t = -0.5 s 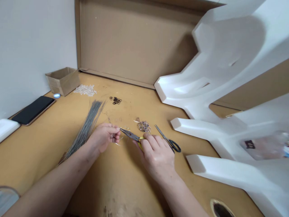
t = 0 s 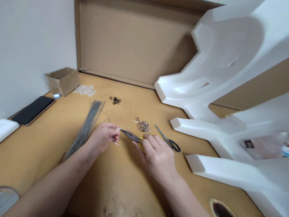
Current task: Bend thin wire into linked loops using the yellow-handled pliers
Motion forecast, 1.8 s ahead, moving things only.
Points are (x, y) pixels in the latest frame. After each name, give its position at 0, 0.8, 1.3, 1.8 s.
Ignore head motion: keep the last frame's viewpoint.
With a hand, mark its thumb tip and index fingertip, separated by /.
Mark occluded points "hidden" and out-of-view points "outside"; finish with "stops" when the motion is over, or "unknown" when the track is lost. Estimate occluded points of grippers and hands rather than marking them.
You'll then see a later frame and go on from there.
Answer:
right hand: (136, 139)/(140, 146) (135, 139)/(139, 148) (132, 142)/(143, 157) (134, 142)/(149, 157)

